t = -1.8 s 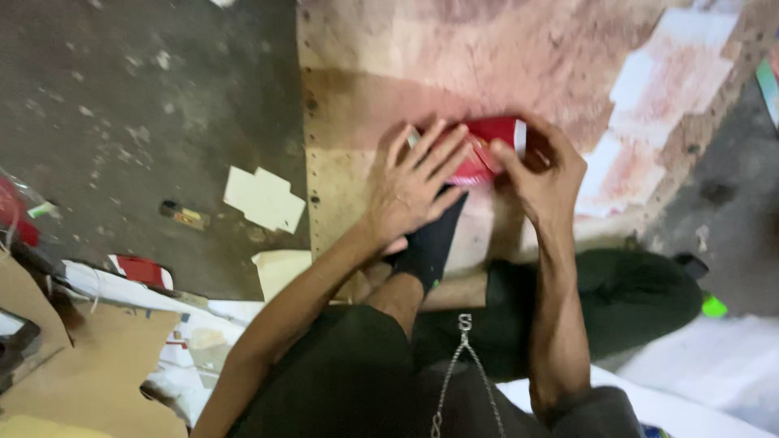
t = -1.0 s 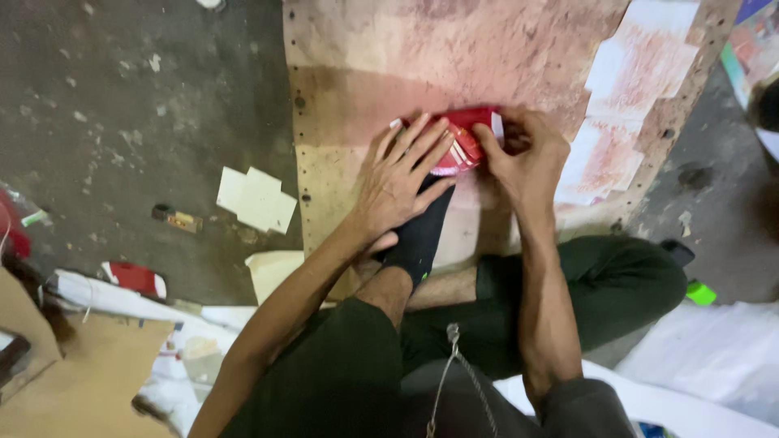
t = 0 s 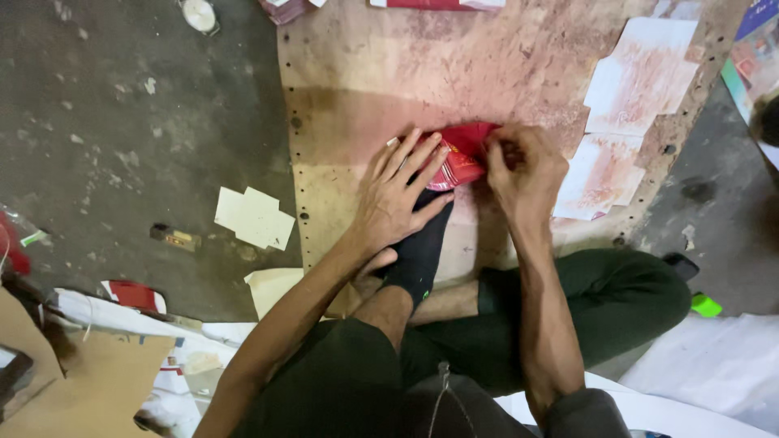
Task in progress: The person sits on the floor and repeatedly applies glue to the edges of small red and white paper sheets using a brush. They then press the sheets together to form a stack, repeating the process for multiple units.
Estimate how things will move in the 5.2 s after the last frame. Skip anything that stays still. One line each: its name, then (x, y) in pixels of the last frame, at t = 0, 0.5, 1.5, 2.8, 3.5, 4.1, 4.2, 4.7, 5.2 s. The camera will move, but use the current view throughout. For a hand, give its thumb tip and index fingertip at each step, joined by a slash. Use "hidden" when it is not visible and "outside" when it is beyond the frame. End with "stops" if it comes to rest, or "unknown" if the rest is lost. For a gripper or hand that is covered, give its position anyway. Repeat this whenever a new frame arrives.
bunch of glossy red paper sheets with white tabs: (450, 153) (442, 148) (442, 136) (441, 133) (438, 132) (440, 134) (439, 131) (435, 130) (439, 124)
left hand: (446, 194)/(443, 141) (444, 188)/(440, 139) (437, 178)/(438, 138) (438, 177)/(430, 130) (438, 178)/(430, 133) (437, 178)/(429, 135) (439, 176)/(428, 127) stops
right hand: (470, 140)/(488, 125) (481, 134)/(491, 117) (476, 131)/(491, 116) (460, 129)/(478, 106) (455, 128)/(473, 106) (461, 122)/(480, 103) (457, 127)/(479, 101) (452, 129)/(471, 103) (448, 128)/(469, 101)

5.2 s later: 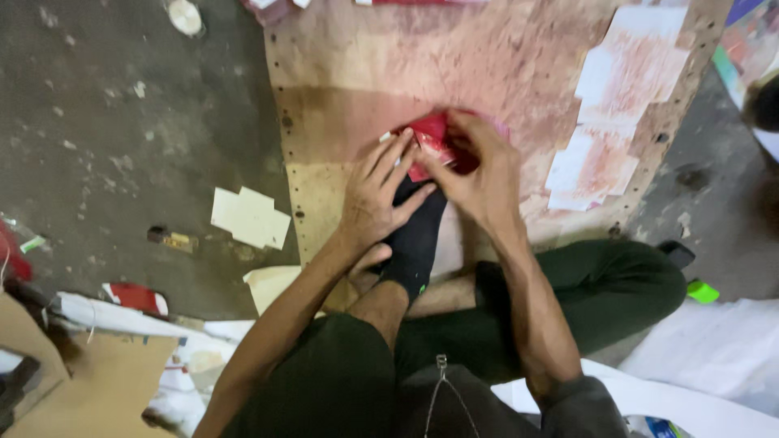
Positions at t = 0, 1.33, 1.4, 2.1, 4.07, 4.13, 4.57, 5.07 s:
bunch of glossy red paper sheets with white tabs: (430, 144) (431, 151) (427, 158) (428, 156) (469, 151) (466, 150) (459, 154) (459, 154)
stack of red and white paper sheets: (420, 1) (420, 1) (420, 1) (420, 1) (420, 1) (420, 1) outside outside
left hand: (429, 194)/(415, 150) (428, 196)/(411, 154) (428, 197)/(411, 153) (426, 195)/(405, 144) (476, 206)/(478, 163) (465, 157)/(467, 125) outside (405, 13)/outside
right hand: (439, 147)/(457, 122) (435, 154)/(453, 130) (444, 146)/(454, 128) (411, 168)/(441, 123) (504, 161)/(521, 137) (508, 159)/(530, 134) (520, 140)/(555, 111) (510, 153)/(525, 135)

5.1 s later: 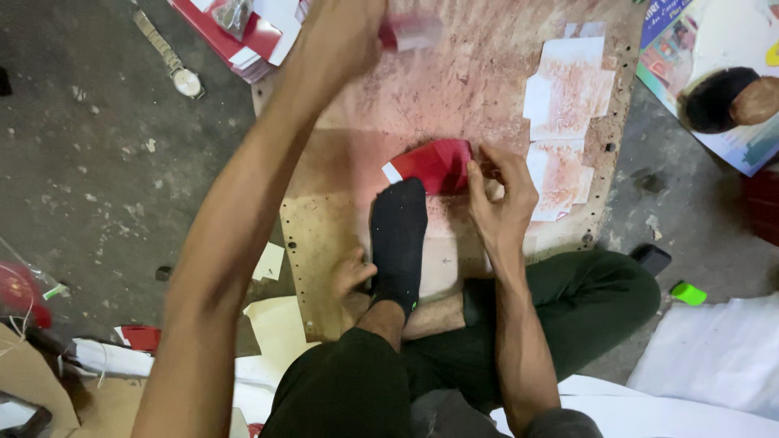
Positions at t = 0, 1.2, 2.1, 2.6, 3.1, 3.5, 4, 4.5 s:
stack of red and white paper sheets: (392, 30) (410, 215) (428, 185) (429, 186) (426, 189) (421, 181) (415, 178) (407, 162)
left hand: (369, 49)/(380, 23) (401, 204)/(414, 183) (394, 200)/(419, 175) (416, 225)/(421, 191) (417, 224)/(419, 189) (419, 223)/(416, 185) (419, 220)/(414, 182) (418, 218)/(412, 178)
right hand: (474, 161)/(485, 144) (420, 204)/(434, 208) (495, 189)/(495, 172) (461, 182)/(472, 170) (452, 177)/(467, 166) (451, 174)/(461, 164) (443, 178)/(458, 162) (439, 172)/(456, 156)

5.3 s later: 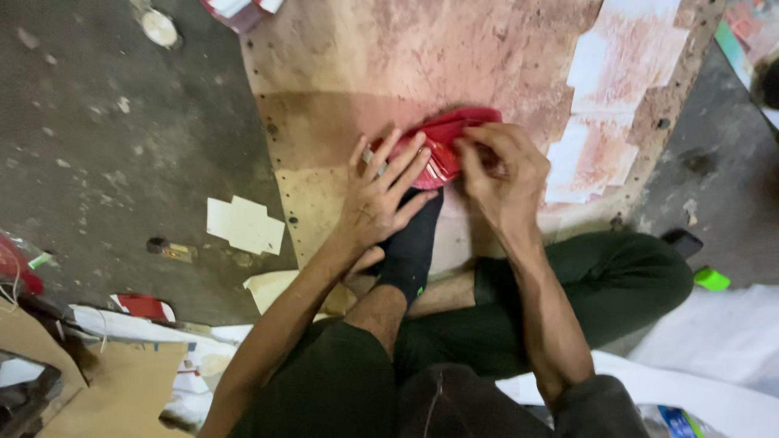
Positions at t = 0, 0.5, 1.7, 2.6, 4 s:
left hand: (432, 194)/(427, 150) (434, 194)/(424, 147) (430, 197)/(419, 151) (426, 194)/(417, 153) (419, 187)/(408, 146)
right hand: (458, 142)/(476, 125) (456, 146)/(472, 123) (453, 150)/(468, 129) (432, 158)/(447, 145) (430, 145)/(447, 119)

